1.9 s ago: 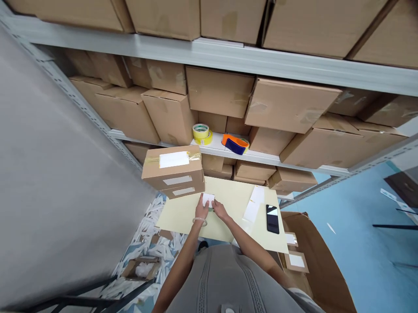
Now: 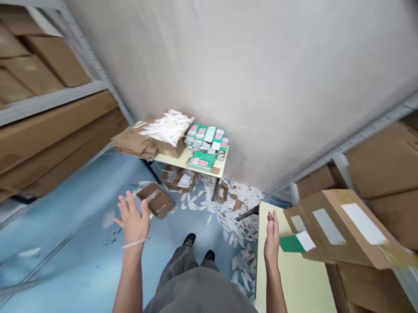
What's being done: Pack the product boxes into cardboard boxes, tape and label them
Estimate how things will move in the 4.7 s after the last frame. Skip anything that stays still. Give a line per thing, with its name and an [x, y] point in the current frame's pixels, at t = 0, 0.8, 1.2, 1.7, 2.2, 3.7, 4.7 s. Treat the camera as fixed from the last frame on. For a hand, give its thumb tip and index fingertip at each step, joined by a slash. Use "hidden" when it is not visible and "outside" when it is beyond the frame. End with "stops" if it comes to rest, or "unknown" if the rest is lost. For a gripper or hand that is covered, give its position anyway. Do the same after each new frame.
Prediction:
reused brown cardboard box: [134, 139] [134, 139] [134, 139] [134, 139] hidden [196, 178] outside
left hand: [147, 200]/[129, 193] [58, 192]/[48, 194] [68, 179]/[59, 184] [113, 149]/[117, 151] unknown
right hand: [271, 224]/[275, 213] [172, 170]/[185, 166] [154, 147]/[165, 146] [152, 149]/[167, 149] [164, 160]/[181, 166] [218, 245]/[228, 238] outside

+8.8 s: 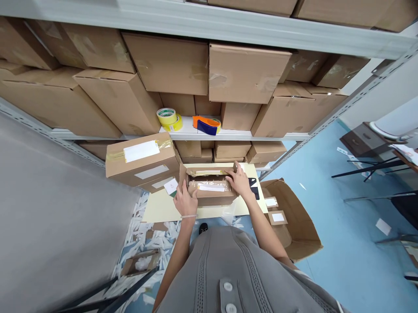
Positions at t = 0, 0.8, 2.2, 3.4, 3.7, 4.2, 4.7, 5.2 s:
left hand: [195, 189]/[185, 180] [187, 191]/[189, 190] [188, 190]/[189, 188] [204, 199]/[209, 192] [214, 198]/[215, 191] [207, 195]/[212, 196] [207, 192]/[209, 192] [199, 182]/[193, 175]
right hand: [227, 176]/[226, 172] [234, 174]/[234, 173] [233, 171]/[228, 168] [222, 175]/[222, 167] [218, 182]/[220, 169] [217, 174]/[216, 162] [227, 171]/[224, 170] [231, 181]/[236, 169]

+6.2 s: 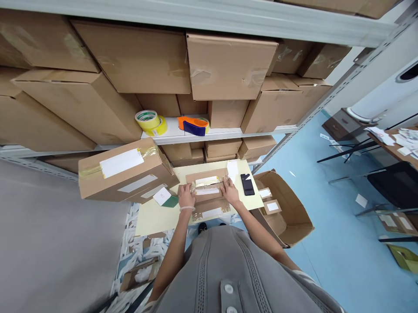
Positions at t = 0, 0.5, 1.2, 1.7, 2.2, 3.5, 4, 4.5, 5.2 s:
orange and blue tape dispenser: [194, 126] [194, 126] [191, 125] [217, 156] [220, 180] [225, 177] [222, 178] [219, 180] [218, 176]
left hand: [193, 193]/[191, 185] [213, 195]/[211, 182] [214, 199]/[211, 183] [212, 198]/[211, 183] [204, 182]/[208, 179] [178, 182]/[177, 182] unknown
right hand: [222, 187]/[224, 177] [222, 188]/[224, 178] [192, 127]/[196, 125] [226, 150]/[222, 160] [226, 168]/[233, 179] [230, 166]/[238, 174] [226, 168]/[234, 176] [224, 169]/[232, 177] [222, 163]/[229, 173]

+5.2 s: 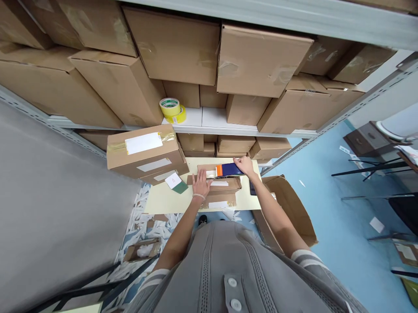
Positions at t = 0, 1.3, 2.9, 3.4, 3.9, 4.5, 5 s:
reused brown cardboard box: [218, 184] [219, 183] [220, 182] [219, 184] [219, 184] [219, 181] [222, 176]
orange and blue tape dispenser: [228, 170] [251, 171] hidden [216, 133] [202, 115] [205, 116] [205, 116]
left hand: [211, 180]/[206, 170] [213, 180]/[206, 170] [213, 180]/[207, 169] [211, 179]/[206, 170] [210, 179]/[207, 169] [201, 193]/[195, 186] [195, 178]/[195, 170]
right hand: [234, 158]/[239, 169] [255, 161]/[258, 167] unknown

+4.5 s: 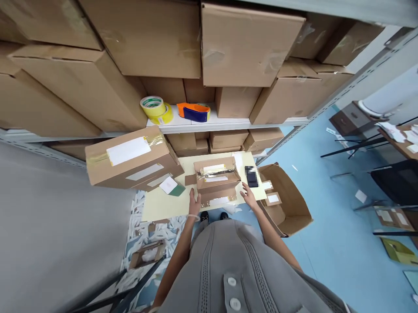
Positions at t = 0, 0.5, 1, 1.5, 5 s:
reused brown cardboard box: [216, 179] [219, 175] [218, 183] [216, 189] [218, 191]
left hand: [199, 193]/[192, 187] [191, 180]/[190, 172] unknown
right hand: [240, 190]/[241, 183] [246, 173]/[243, 164] [249, 163]/[238, 162] [227, 177]/[237, 169] [220, 186]/[223, 185]

